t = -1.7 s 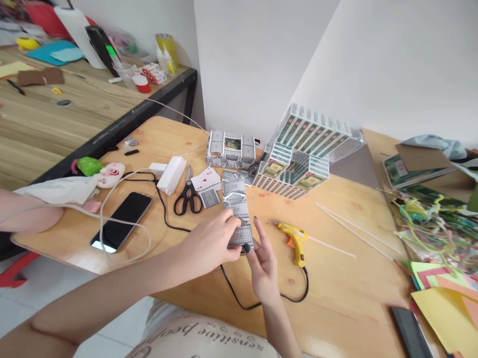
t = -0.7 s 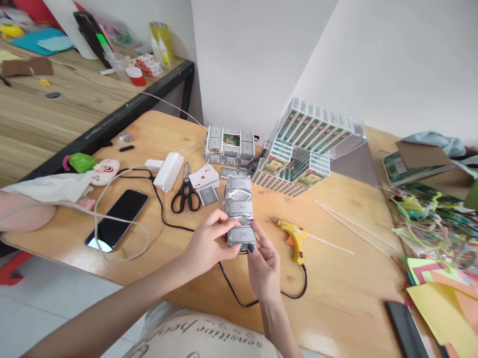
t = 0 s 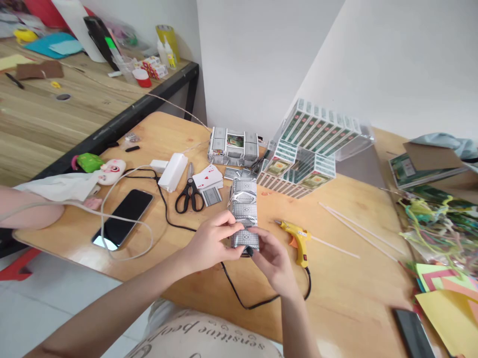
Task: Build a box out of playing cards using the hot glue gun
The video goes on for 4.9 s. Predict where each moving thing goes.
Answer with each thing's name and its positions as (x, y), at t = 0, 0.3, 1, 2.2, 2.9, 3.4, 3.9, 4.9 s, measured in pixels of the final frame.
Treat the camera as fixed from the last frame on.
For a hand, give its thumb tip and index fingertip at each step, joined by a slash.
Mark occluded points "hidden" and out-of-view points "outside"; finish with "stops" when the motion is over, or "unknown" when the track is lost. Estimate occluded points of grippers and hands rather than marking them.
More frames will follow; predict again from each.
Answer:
left hand: (243, 244)/(245, 233) (240, 243)/(246, 234) (236, 245)/(242, 228) (233, 246)/(241, 232) (231, 247)/(234, 237) (232, 246)/(232, 241) (236, 245)/(236, 237) (235, 245)/(232, 243)

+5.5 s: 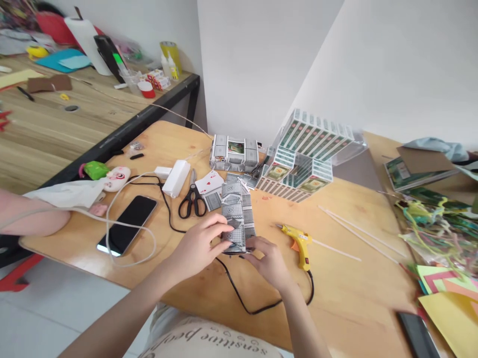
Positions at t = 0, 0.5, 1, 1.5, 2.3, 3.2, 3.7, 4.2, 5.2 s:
open gray playing-card box: (237, 217) (235, 212) (243, 215) (247, 211) (244, 211) (238, 215) (231, 217) (232, 218) (234, 225)
left hand: (228, 239)/(234, 233) (210, 228)/(213, 217) (216, 210)/(216, 200) (222, 204)/(219, 196) (219, 207)/(215, 198) (210, 220)/(208, 212) (204, 220)/(204, 203) (197, 223)/(200, 205) (207, 230)/(211, 218)
right hand: (243, 255)/(242, 251) (250, 243)/(244, 239) (284, 231)/(288, 222) (302, 268)/(302, 265) (301, 261)/(305, 258) (250, 239)/(256, 227) (248, 252)/(257, 241) (246, 263)/(260, 254) (274, 221)/(270, 210)

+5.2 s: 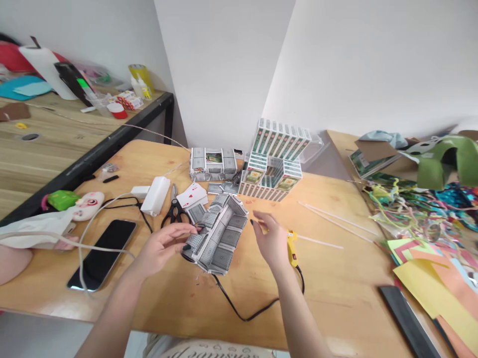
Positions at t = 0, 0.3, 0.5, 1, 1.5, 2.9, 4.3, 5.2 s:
open gray playing-card box: (217, 234) (216, 235) (217, 233) (217, 231) (223, 223) (226, 217) (230, 214) (225, 227)
left hand: (190, 243)/(193, 231) (192, 244)/(195, 233) (192, 244)/(196, 233) (195, 237)/(196, 227) (206, 225)/(211, 215) (222, 228)/(220, 211) (219, 223)/(215, 207) (212, 227)/(210, 217)
right hand: (255, 223)/(251, 214) (239, 205)/(239, 203) (239, 203)/(237, 205) (241, 200)/(236, 202) (220, 259)/(217, 254) (226, 224)/(237, 210) (228, 228)/(224, 202) (226, 232)/(208, 209)

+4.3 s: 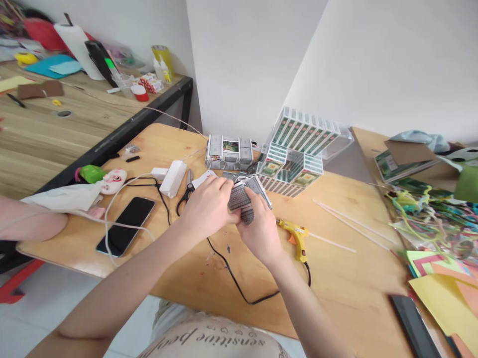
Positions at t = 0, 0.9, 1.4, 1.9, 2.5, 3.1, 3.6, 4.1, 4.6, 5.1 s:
open gray playing-card box: (246, 202) (241, 214) (249, 218) (250, 216) (241, 217) (244, 225) (255, 229) (255, 232) stops
left hand: (235, 209)/(232, 194) (228, 212)/(226, 203) (223, 210)/(234, 203) (227, 209)/(229, 203) (232, 211)/(233, 199) (239, 216)/(247, 200) (247, 220)/(256, 201) (249, 218)/(255, 205) (249, 218)/(256, 207) (251, 220)/(259, 212)
right hand: (244, 215)/(242, 189) (242, 219)/(226, 194) (245, 221)/(228, 209) (245, 218)/(229, 199) (243, 218)/(244, 183) (255, 223)/(254, 196) (265, 230)/(266, 200) (263, 231)/(262, 203) (261, 230)/(261, 205) (263, 230)/(260, 207)

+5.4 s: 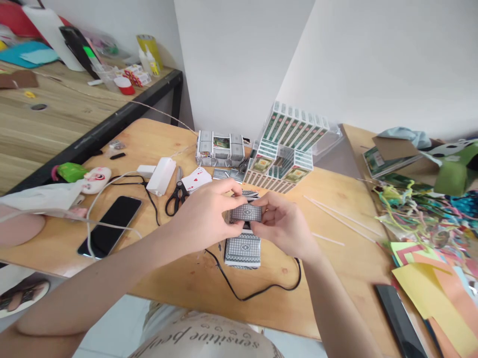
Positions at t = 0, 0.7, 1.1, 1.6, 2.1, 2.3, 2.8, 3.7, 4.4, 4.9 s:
open gray playing-card box: (243, 233) (246, 232) (248, 232) (250, 231) (248, 230) (247, 230) (248, 228) (243, 231) (242, 228) (225, 220)
left hand: (239, 217)/(247, 211) (241, 216)/(247, 213) (240, 216)/(250, 214) (243, 217)/(251, 205) (240, 214)/(247, 211) (242, 214)/(246, 213) (242, 217)/(247, 208) (238, 219)/(241, 211) (237, 216)/(245, 204) (220, 208)/(233, 189)
right hand: (251, 228)/(253, 212) (257, 224)/(246, 208) (258, 225)/(249, 216) (260, 224)/(252, 212) (253, 222)/(251, 208) (254, 221)/(251, 208) (255, 223)/(248, 205) (253, 223)/(243, 208) (253, 218)/(248, 207) (227, 233)/(243, 205)

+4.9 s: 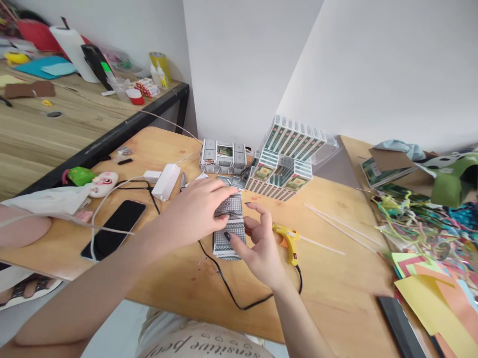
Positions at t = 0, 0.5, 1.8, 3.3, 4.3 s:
open gray playing-card box: (229, 225) (227, 228) (239, 235) (244, 238) (247, 235)
left hand: (224, 213)/(237, 195) (221, 217)/(228, 208) (232, 220)/(242, 198) (233, 230)/(243, 210) (239, 227)/(242, 209)
right hand: (231, 237)/(246, 211) (228, 242)/(242, 213) (247, 228)/(240, 208) (246, 230)/(252, 211) (250, 225)/(253, 209)

